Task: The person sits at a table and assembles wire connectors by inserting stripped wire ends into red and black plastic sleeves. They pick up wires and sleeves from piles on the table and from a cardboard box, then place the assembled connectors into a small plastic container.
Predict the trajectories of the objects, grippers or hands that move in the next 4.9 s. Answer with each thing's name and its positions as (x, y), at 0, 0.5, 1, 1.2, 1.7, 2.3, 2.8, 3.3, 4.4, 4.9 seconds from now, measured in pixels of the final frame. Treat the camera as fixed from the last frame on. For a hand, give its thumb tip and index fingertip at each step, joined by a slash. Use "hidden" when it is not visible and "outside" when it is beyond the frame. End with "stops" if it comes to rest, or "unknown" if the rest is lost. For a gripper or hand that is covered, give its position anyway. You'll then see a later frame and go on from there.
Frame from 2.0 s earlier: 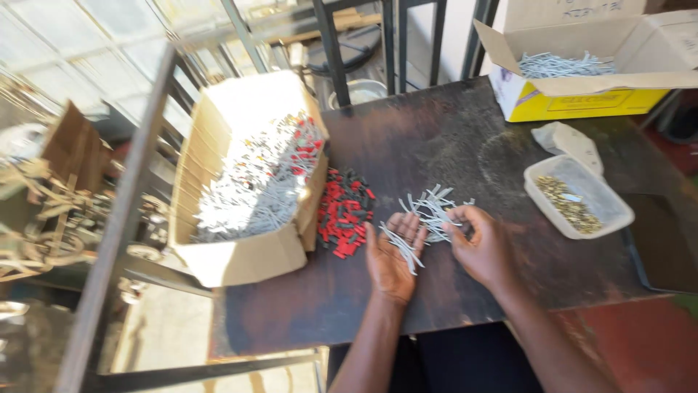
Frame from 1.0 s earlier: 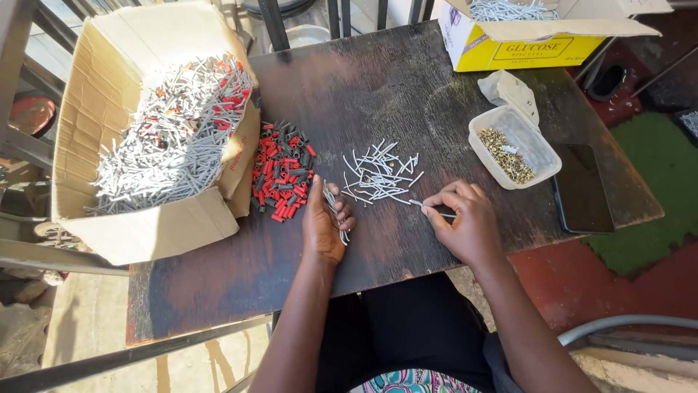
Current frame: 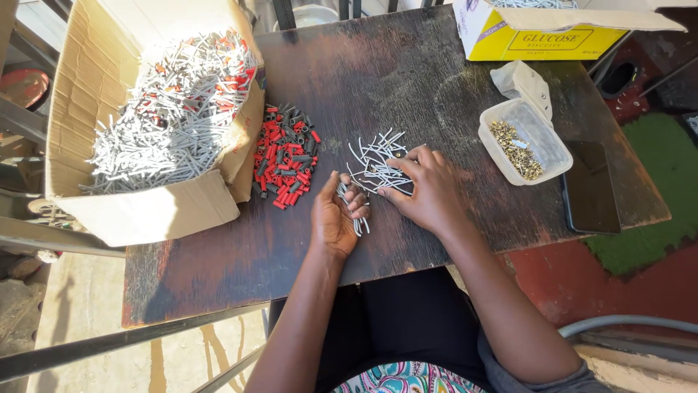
bundle of short grey wires: (351, 207) (352, 201) (347, 200) (351, 199) (337, 210) (340, 216) (381, 198) (404, 185) outside hidden
left hand: (337, 171)/(349, 178) (332, 174)/(355, 167) (316, 173)/(349, 165) (324, 176)/(345, 174) (313, 177)/(327, 192) (316, 181)/(327, 199) (358, 175)/(383, 187) (394, 179)/(403, 174) (399, 190)/(361, 144) (379, 185)/(365, 154)
right hand: (385, 191)/(389, 164) (395, 175)/(399, 170) (351, 187)/(349, 182) (388, 194)/(387, 178) (396, 246)/(400, 242) (409, 239)/(415, 237) (393, 189)/(395, 186) (417, 165)/(396, 153) outside (403, 162)/(397, 153)

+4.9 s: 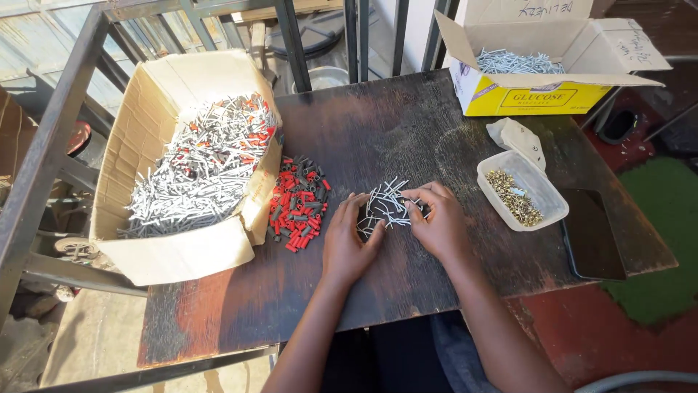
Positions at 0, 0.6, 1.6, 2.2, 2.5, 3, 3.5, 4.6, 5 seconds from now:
left hand: (385, 226)/(372, 198) (374, 220)/(374, 217) (378, 225)/(375, 224) (363, 221)/(364, 215) (367, 230)/(369, 222) (376, 234)/(377, 226) (356, 229)/(360, 224) (368, 230)/(365, 232) (386, 247)/(369, 238)
right hand: (407, 205)/(401, 197) (427, 193)/(427, 189) (417, 233)/(416, 229) (393, 237)/(391, 228) (395, 235)/(396, 226) (412, 218)/(410, 217) (384, 235)/(381, 224) (379, 245)/(381, 242) (410, 220)/(407, 216)

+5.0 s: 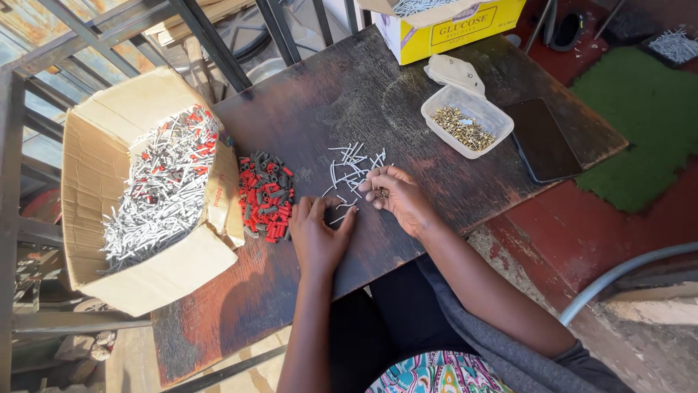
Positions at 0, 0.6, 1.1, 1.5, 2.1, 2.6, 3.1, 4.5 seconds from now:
bunch of loose grey wires: (354, 171) (354, 171) (354, 171) (354, 171) (346, 177) (358, 192) (358, 192) (357, 211)
left hand: (354, 211)/(335, 208) (351, 215)/(319, 187) (350, 216)/(329, 191) (358, 216)/(341, 195) (353, 216)/(338, 193) (378, 233)/(326, 181) (376, 223)/(326, 180) (340, 237)/(311, 203)
right hand: (371, 180)/(368, 177) (351, 205)/(350, 200) (377, 170)/(375, 169) (448, 113)/(436, 116) (355, 164)/(351, 158) (385, 169)/(381, 163) (443, 139)/(435, 133) (373, 225)/(379, 187)

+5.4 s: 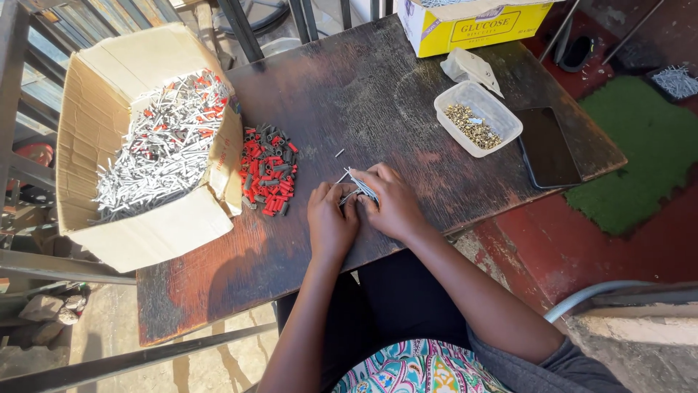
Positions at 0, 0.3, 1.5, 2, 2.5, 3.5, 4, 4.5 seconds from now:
bunch of loose grey wires: (359, 189) (351, 188) (344, 172) (326, 170) (328, 177) (315, 200) (315, 201) (312, 194)
left hand: (356, 198)/(351, 195) (357, 197)/(346, 190) (326, 174)/(329, 162) (308, 167)/(333, 165) (300, 165)/(329, 160) (307, 182)/(309, 172) (302, 184)/(308, 175) (289, 182)/(310, 172)
right hand: (359, 199)/(353, 175) (365, 190)/(356, 184) (346, 157)/(344, 148) (318, 159)/(309, 150) (330, 175)/(322, 172) (382, 205)/(379, 197) (346, 167)/(331, 161) (341, 209)/(344, 194)

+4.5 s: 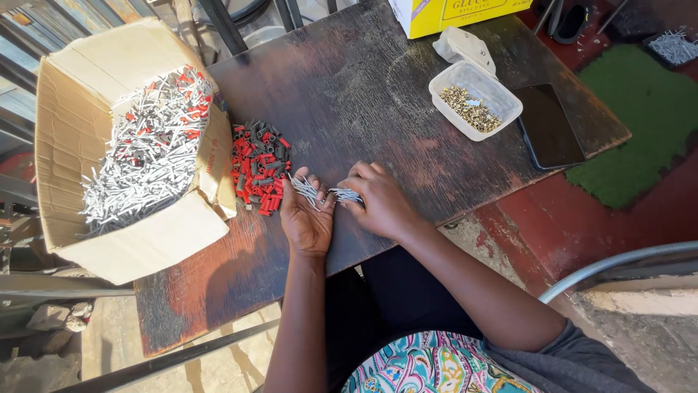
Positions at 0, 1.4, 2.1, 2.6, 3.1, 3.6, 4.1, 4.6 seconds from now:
left hand: (284, 182)/(306, 170) (288, 182)/(303, 171) (281, 181)/(304, 162) (290, 180)/(310, 163) (300, 181)/(311, 166) (300, 180)/(317, 160) (298, 181)/(312, 169) (294, 181)/(311, 163)
right hand: (340, 206)/(343, 190) (352, 181)/(346, 160) (348, 178)/(352, 176) (353, 170)/(346, 162) (359, 188)/(364, 186) (351, 171)/(351, 169) (362, 191)/(365, 172) (365, 184)/(370, 180)

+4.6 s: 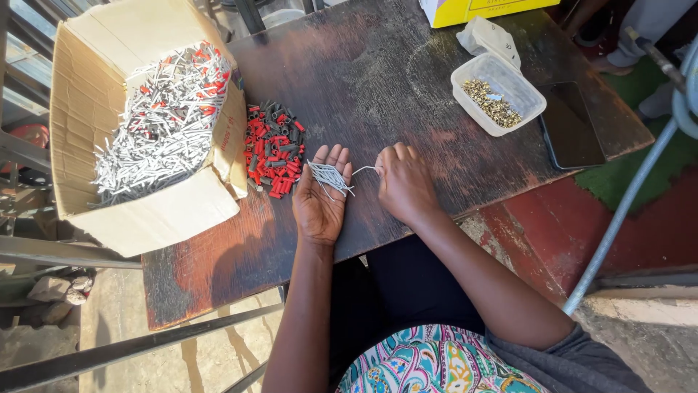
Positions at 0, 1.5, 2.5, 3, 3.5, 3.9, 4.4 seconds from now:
bunch of loose grey wires: (329, 177) (278, 232) (303, 222) (318, 207) (360, 155) outside hidden
left hand: (308, 164)/(326, 147) (267, 217)/(275, 214) (287, 210)/(297, 196) (301, 197)/(311, 185) (351, 140)/(360, 130) outside outside
right hand: (379, 172)/(385, 169) (321, 187)/(320, 173) (340, 192)/(343, 191) (333, 180)/(339, 178) (412, 139)/(413, 134) (412, 134)/(410, 134) (406, 145)/(402, 141)

